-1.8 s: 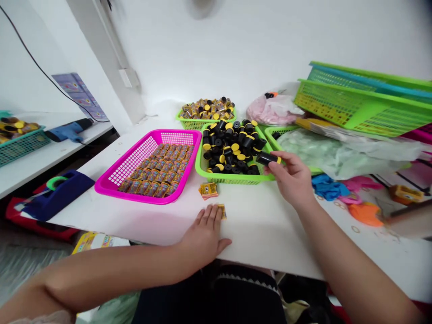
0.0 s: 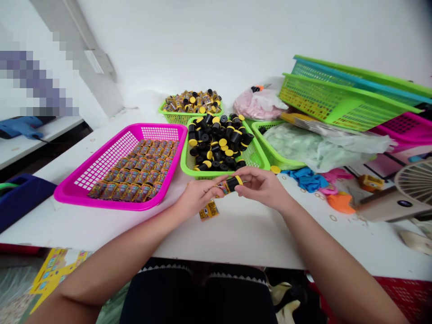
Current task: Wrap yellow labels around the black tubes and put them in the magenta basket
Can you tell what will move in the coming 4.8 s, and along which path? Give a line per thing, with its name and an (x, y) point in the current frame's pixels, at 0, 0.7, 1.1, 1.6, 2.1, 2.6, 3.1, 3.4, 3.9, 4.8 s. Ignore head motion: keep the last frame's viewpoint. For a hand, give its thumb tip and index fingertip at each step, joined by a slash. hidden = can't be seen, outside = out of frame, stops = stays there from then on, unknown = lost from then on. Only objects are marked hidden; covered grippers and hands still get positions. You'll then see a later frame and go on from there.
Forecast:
black tube with yellow cap: (232, 184) (224, 190) (223, 188) (219, 191) (215, 204) (164, 140) hidden hidden hidden hidden
black tube with yellow cap: hidden hidden hidden hidden hidden hidden hidden (250, 151) (259, 166) (241, 173)
yellow printed label sleeve: (222, 188) (217, 191) (219, 190) (218, 193) (210, 204) hidden hidden hidden hidden hidden
yellow printed label sleeve: (209, 211) (209, 211) (209, 211) (209, 211) (209, 211) (209, 211) (209, 211) (207, 222) (204, 241) (225, 187)
right hand: (236, 190)/(234, 177) (235, 201)/(228, 182) (236, 204)/(219, 174) (218, 202)/(219, 190) (218, 219)/(218, 204) (230, 166)/(230, 157) (232, 171)/(231, 169) (241, 158)/(239, 157) (260, 164)/(256, 156) (247, 172)/(244, 163)

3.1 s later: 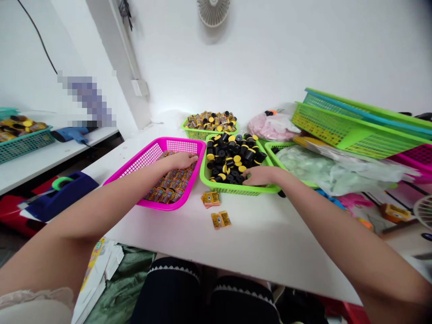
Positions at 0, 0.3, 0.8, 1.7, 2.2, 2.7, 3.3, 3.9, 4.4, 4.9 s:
black tube with yellow cap: hidden (263, 168) (272, 182) (256, 187) (250, 199) (240, 201) (241, 200) (241, 199) (209, 184) hidden
yellow printed label sleeve: (221, 220) (219, 230) (216, 249) (239, 200) (240, 203) (234, 203) (238, 204) (239, 203) (207, 186) hidden
left hand: (198, 157)/(195, 158) (227, 228)/(230, 210) (207, 270)/(225, 259) (243, 197)/(240, 206) (241, 201)/(246, 196) (243, 210)/(246, 194) (241, 201)/(226, 171) (244, 206)/(227, 171) (218, 189)/(218, 181) (189, 161)/(187, 160)
right hand: (245, 186)/(244, 183) (255, 174)/(253, 173) (273, 181)/(269, 174) (261, 186)/(258, 179) (253, 201)/(250, 190) (243, 211)/(242, 191) (248, 199)/(244, 193) (237, 212)/(240, 191) (252, 184)/(251, 168) (250, 179)/(249, 170)

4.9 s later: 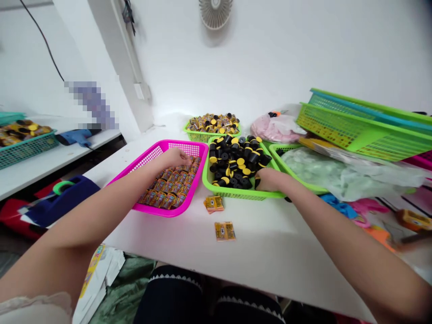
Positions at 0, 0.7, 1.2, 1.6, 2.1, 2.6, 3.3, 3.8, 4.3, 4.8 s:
black tube with yellow cap: hidden (281, 170) (278, 173) (265, 182) (251, 192) (240, 204) (237, 201) (228, 202) (179, 146) hidden
yellow printed label sleeve: (225, 230) (222, 261) (225, 230) (240, 195) (239, 199) (234, 206) (236, 204) (224, 202) hidden hidden
left hand: (191, 164)/(189, 163) (228, 301)/(232, 274) (223, 231)/(232, 228) (250, 191)/(246, 191) (239, 195)/(245, 200) (245, 215)/(243, 179) (246, 210)/(229, 171) (244, 208)/(241, 187) (189, 152)/(186, 151) (182, 164)/(181, 159)
right hand: (255, 183)/(254, 174) (271, 175)/(283, 164) (268, 178)/(275, 162) (269, 180)/(264, 170) (255, 192)/(250, 183) (248, 209)/(241, 195) (239, 213)/(237, 194) (240, 211)/(239, 198) (241, 191)/(237, 178) (254, 190)/(242, 188)

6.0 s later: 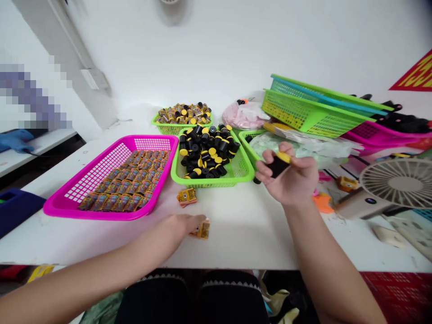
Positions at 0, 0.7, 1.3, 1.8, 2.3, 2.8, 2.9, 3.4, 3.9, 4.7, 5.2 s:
black tube with yellow cap: (279, 164) (248, 173) (272, 176) (260, 167) (227, 178) (225, 182) (224, 184) (219, 192) (208, 196) (201, 206) (201, 204)
yellow printed label sleeve: (187, 196) (215, 194) (207, 188) (210, 191) (211, 192) (210, 191) (213, 196) (212, 197) (207, 199) (204, 210) hidden
left hand: (189, 224)/(208, 220) (212, 196)/(211, 199) (206, 190)/(207, 186) (210, 193)/(208, 195) (209, 195)/(207, 184) (205, 186)/(209, 199) (206, 192)/(209, 205) (202, 199)/(215, 200) (215, 208)/(202, 166) (217, 216)/(206, 174) (214, 214)/(204, 169)
right hand: (292, 151)/(279, 152) (252, 169)/(259, 164) (279, 162)/(263, 165) (268, 155)/(256, 158) (235, 181)/(230, 168) (230, 186)/(230, 174) (229, 187)/(228, 175) (225, 190)/(220, 181) (216, 199)/(208, 190) (204, 216)/(201, 203) (204, 214)/(195, 206)

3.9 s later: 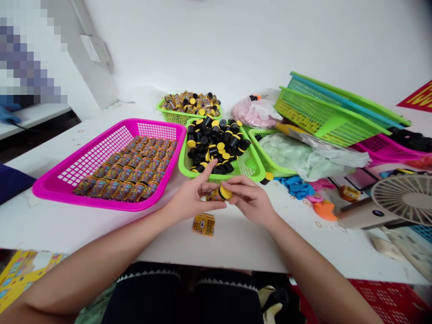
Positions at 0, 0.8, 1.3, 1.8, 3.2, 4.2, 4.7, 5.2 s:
black tube with yellow cap: (220, 193) (213, 202) (212, 201) (143, 144) hidden hidden hidden hidden
black tube with yellow cap: hidden hidden hidden hidden (251, 163) (230, 184) (224, 187) (218, 194)
yellow printed label sleeve: (203, 225) (203, 225) (203, 225) (203, 225) (215, 261) (216, 189) (212, 190) (214, 195)
yellow printed label sleeve: (214, 195) (211, 206) hidden hidden hidden hidden hidden hidden
left hand: (227, 206)/(214, 160) (230, 215)/(217, 169) (226, 212)/(217, 163) (161, 155)/(154, 151) (197, 265)/(216, 252) (215, 188)/(216, 198) (224, 196)/(221, 189) (224, 204)/(215, 176)
right hand: (228, 197)/(222, 186) (214, 213)/(215, 200) (213, 211)/(209, 202) (227, 164)/(225, 156) (248, 167)/(250, 157) (235, 181)/(232, 175) (224, 195)/(224, 180) (224, 200)/(219, 184)

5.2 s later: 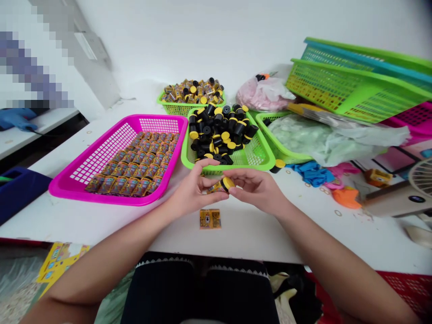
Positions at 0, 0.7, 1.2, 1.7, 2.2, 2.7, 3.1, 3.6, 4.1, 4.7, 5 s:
black tube with yellow cap: (221, 185) (216, 182) (215, 190) (210, 194) (209, 194) (209, 197) (212, 190) (123, 126) hidden hidden hidden
black tube with yellow cap: hidden hidden hidden hidden hidden hidden hidden (226, 154) (259, 149) (248, 157) (247, 158)
yellow printed label sleeve: (215, 187) (213, 183) (212, 195) hidden hidden hidden (206, 196) hidden hidden hidden hidden
yellow printed label sleeve: (210, 219) (210, 219) (210, 219) (210, 219) (210, 219) (210, 219) (210, 219) (210, 219) (210, 219) (208, 248) (207, 203)
left hand: (228, 196)/(218, 167) (227, 190)/(202, 153) (231, 203)/(220, 173) (228, 210)/(222, 172) (228, 208)/(221, 170) (228, 213)/(223, 176) (225, 203)/(216, 172) (138, 138)/(132, 136) (149, 140)/(151, 136) (204, 275)/(217, 256) (202, 212)/(212, 210)
right hand: (228, 191)/(222, 175) (215, 196)/(221, 189) (216, 204)/(211, 185) (209, 211)/(205, 191) (212, 211)/(208, 196) (211, 217)/(205, 199) (213, 208)/(209, 192) (229, 161)/(222, 157) (252, 152)/(266, 149) (247, 162)/(259, 160) (246, 165)/(258, 163)

